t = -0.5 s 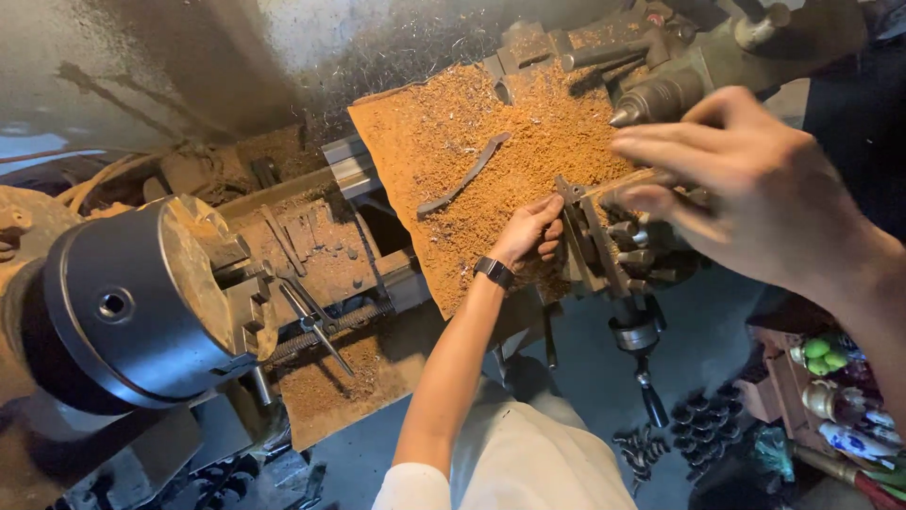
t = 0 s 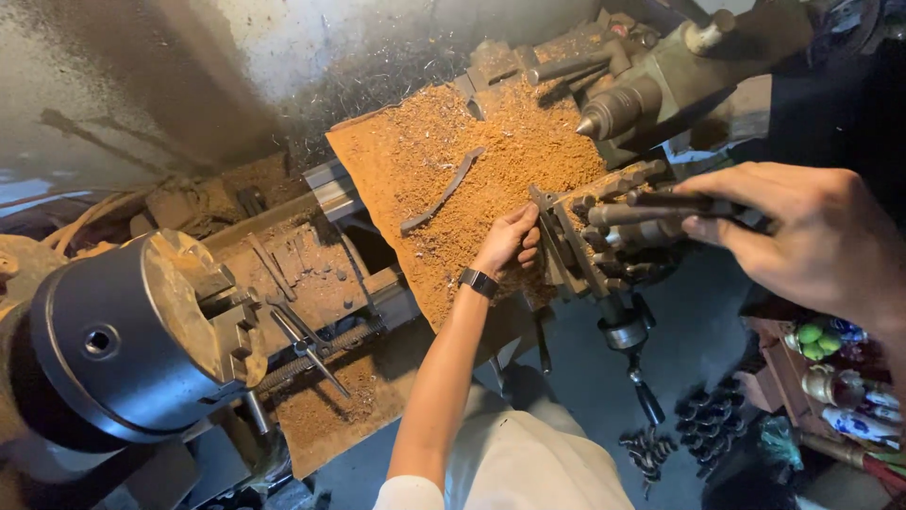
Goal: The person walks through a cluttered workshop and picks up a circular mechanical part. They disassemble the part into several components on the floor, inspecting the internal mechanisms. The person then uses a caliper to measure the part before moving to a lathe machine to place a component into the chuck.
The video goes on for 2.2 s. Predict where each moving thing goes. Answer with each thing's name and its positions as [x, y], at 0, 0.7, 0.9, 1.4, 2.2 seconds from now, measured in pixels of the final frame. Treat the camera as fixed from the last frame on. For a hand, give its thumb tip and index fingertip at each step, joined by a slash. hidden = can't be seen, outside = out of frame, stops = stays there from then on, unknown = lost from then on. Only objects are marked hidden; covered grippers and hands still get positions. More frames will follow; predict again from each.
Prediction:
T-handle socket wrench: [662, 211] [658, 221] [663, 224] [653, 240] [632, 218]
right hand: [706, 228]/[684, 188] [711, 231]/[659, 223] [726, 231]/[744, 208] [650, 280]/[640, 228] [640, 225]/[638, 195]

